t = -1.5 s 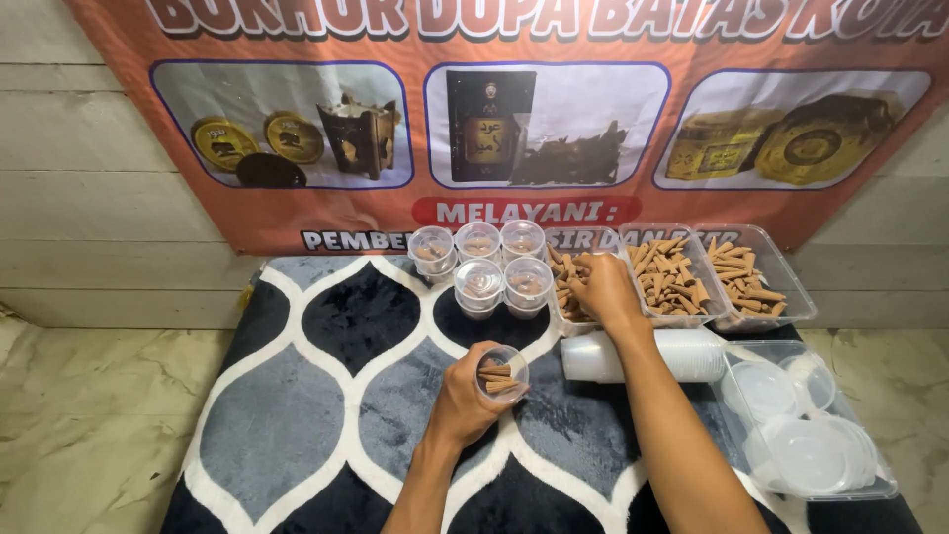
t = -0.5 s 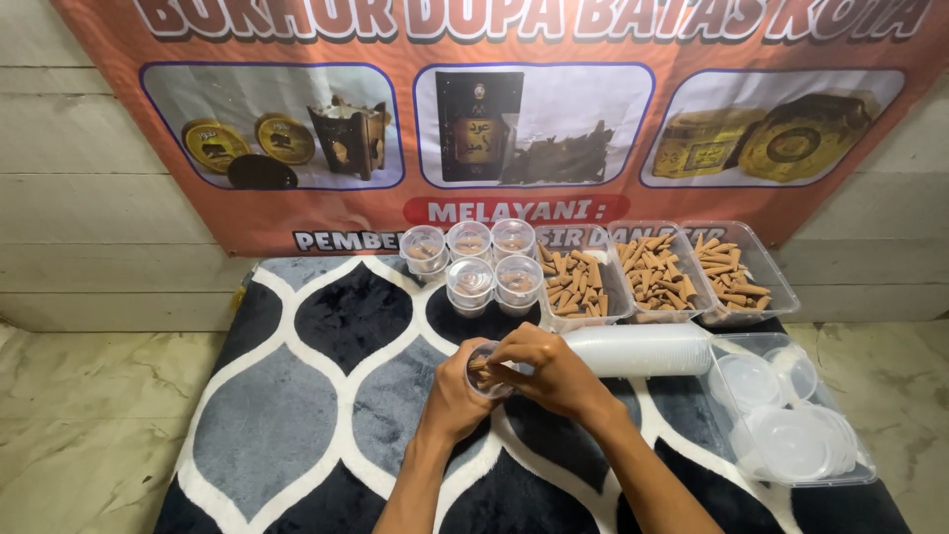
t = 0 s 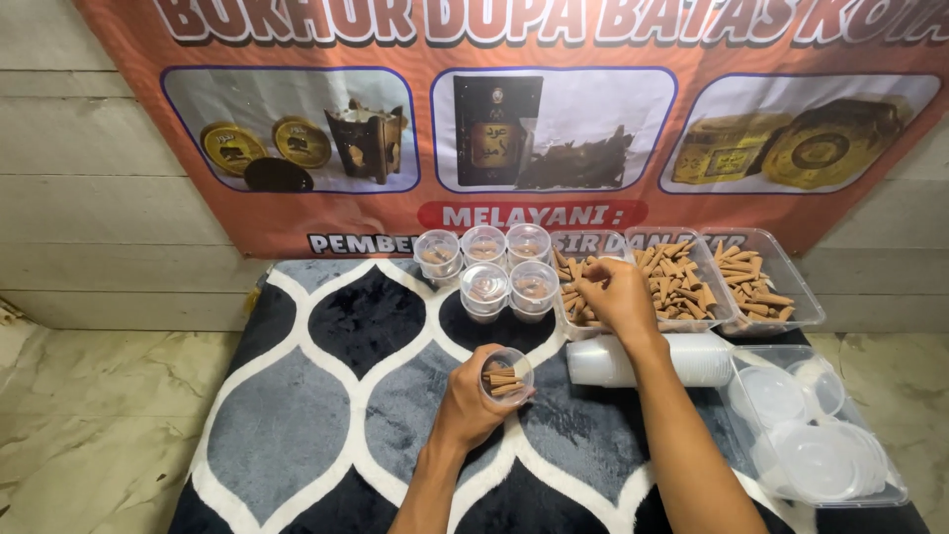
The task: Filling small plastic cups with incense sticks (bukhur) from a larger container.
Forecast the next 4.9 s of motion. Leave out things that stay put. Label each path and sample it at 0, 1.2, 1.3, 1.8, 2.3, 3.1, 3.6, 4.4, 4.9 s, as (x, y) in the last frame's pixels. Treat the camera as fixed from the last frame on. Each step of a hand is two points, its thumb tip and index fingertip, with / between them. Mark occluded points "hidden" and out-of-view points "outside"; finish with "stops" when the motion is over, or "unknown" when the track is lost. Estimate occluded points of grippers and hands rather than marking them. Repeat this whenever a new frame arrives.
small clear plastic cup: (507, 377) (497, 377) (499, 377) (501, 378) (504, 381) (504, 380) (502, 378) (502, 373) (521, 395)
round clear plastic lid: hidden hidden hidden hidden (755, 368) (805, 359) (593, 332) (539, 392) (524, 394)
brown incense cone: (575, 271) (491, 379) (490, 377) hidden hidden hidden hidden hidden hidden
left hand: (535, 397)/(511, 355) (512, 392)/(506, 354) (513, 393)/(507, 354) (539, 398)/(510, 357) (537, 401)/(510, 358) (536, 400)/(510, 357) (536, 400)/(501, 350) (516, 405)/(507, 347) (526, 421)/(536, 368)
right hand: (583, 283)/(581, 281) (499, 402)/(498, 381) (505, 394)/(498, 373) (730, 339)/(734, 335) (742, 369)/(772, 360) (779, 353)/(798, 346) (612, 346)/(611, 343) (547, 366)/(550, 356) (531, 370)/(542, 355)

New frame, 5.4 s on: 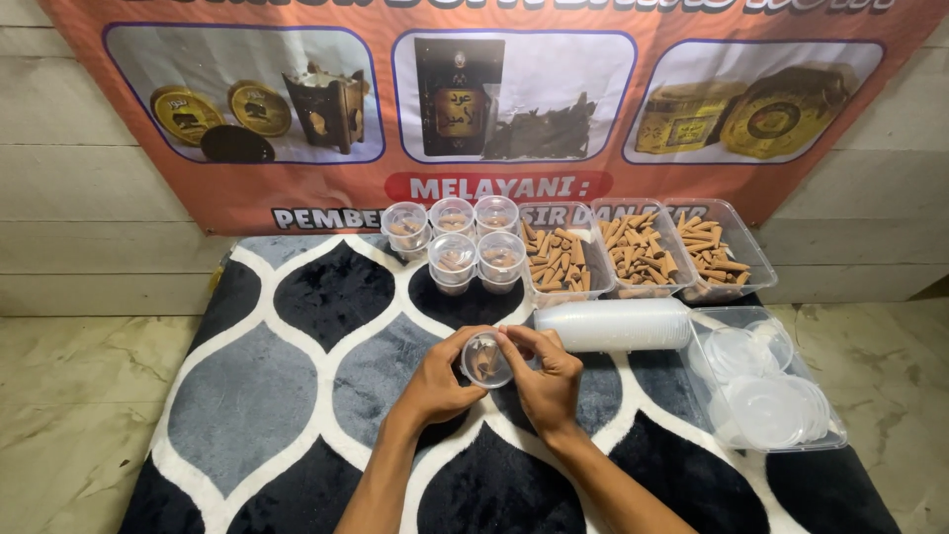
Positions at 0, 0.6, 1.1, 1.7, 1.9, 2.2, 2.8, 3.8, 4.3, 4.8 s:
small clear plastic cup: (485, 360) (485, 362) (484, 358) (479, 364) (477, 363) (474, 363) (470, 373) (461, 366) (462, 372) (465, 376)
round clear plastic lid: (486, 359) (486, 359) (484, 355) (479, 359) (477, 358) (475, 358) (470, 366) (461, 361) (461, 366) (465, 371)
left hand: (485, 386)/(501, 333) (491, 386)/(502, 330) (502, 378)/(477, 320) (471, 335)/(487, 337) (469, 334)/(485, 340) (465, 326)/(486, 332) (483, 340)/(477, 349) (484, 335)/(484, 329) (478, 338)/(480, 338) (463, 327)/(475, 340)
right hand: (494, 333)/(502, 324) (496, 335)/(502, 326) (492, 344)/(499, 323) (484, 351)/(486, 334) (483, 351)/(485, 327) (468, 358)/(474, 344) (461, 364)/(465, 382) (454, 389)/(475, 392) (456, 391)/(482, 395) (450, 391)/(477, 388)

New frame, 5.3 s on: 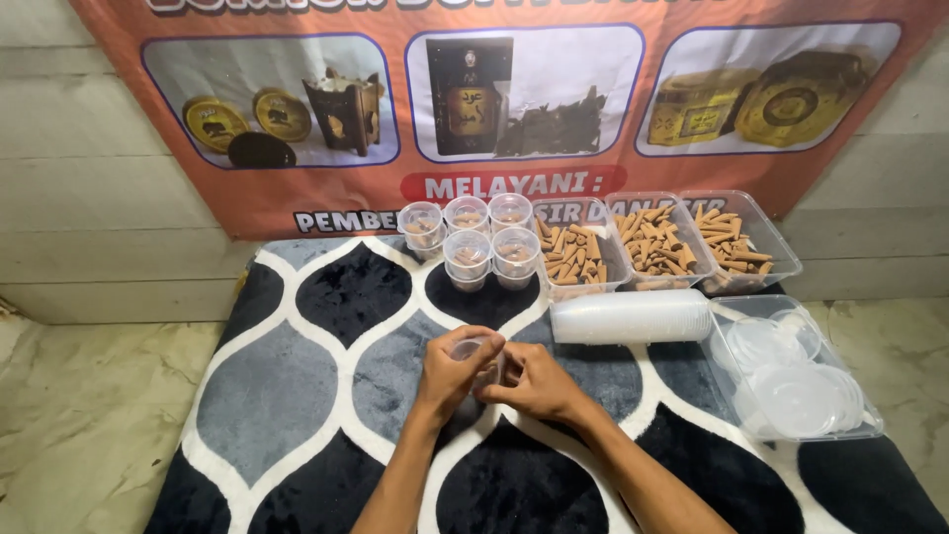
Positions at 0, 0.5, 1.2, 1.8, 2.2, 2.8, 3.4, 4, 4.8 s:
left hand: (509, 339)/(499, 336) (461, 316)/(497, 333) (475, 316)/(497, 325) (476, 324)/(479, 304) (477, 315)/(487, 314) (492, 331)/(492, 324) (504, 337)/(491, 327) (483, 319)/(505, 326) (495, 327)/(495, 324)
right hand: (471, 390)/(495, 380) (472, 385)/(489, 382) (475, 383)/(498, 380) (483, 375)/(502, 381) (477, 374)/(491, 377) (471, 376)/(491, 378) (472, 381)/(489, 378) (479, 378)/(498, 389) (474, 390)/(496, 382)

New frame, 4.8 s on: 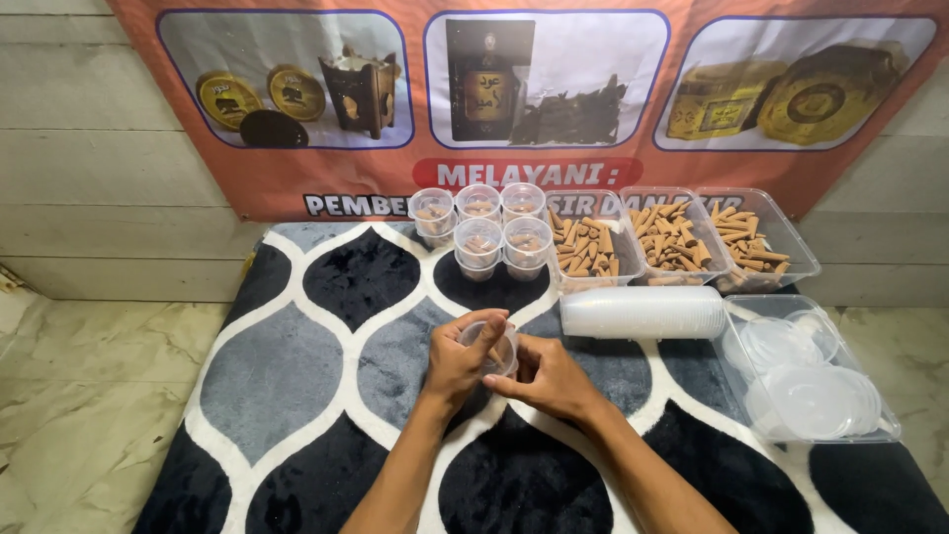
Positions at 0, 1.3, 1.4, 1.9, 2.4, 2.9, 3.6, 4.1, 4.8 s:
small clear plastic cup: (492, 350) (490, 322) (472, 313) (451, 300) (434, 288) (425, 277) (430, 264) stops
round clear plastic lid: (491, 346) (490, 317) (472, 308) (451, 295) (434, 283) (425, 271) (429, 258) stops
left hand: (507, 317)/(506, 315) (504, 347)/(476, 303) (492, 343)/(453, 294) (468, 329)/(413, 295) (454, 317)/(424, 327) (479, 323)/(441, 298) (483, 321)/(446, 284) (484, 321)/(447, 284) (487, 329)/(473, 341)
right hand: (484, 380)/(506, 373) (493, 353)/(513, 327) (498, 344)/(511, 327) (494, 352)/(506, 328) (496, 355)/(506, 330) (494, 356)/(504, 333) (493, 360)/(504, 339) (491, 362)/(502, 342) (502, 365)/(513, 357)

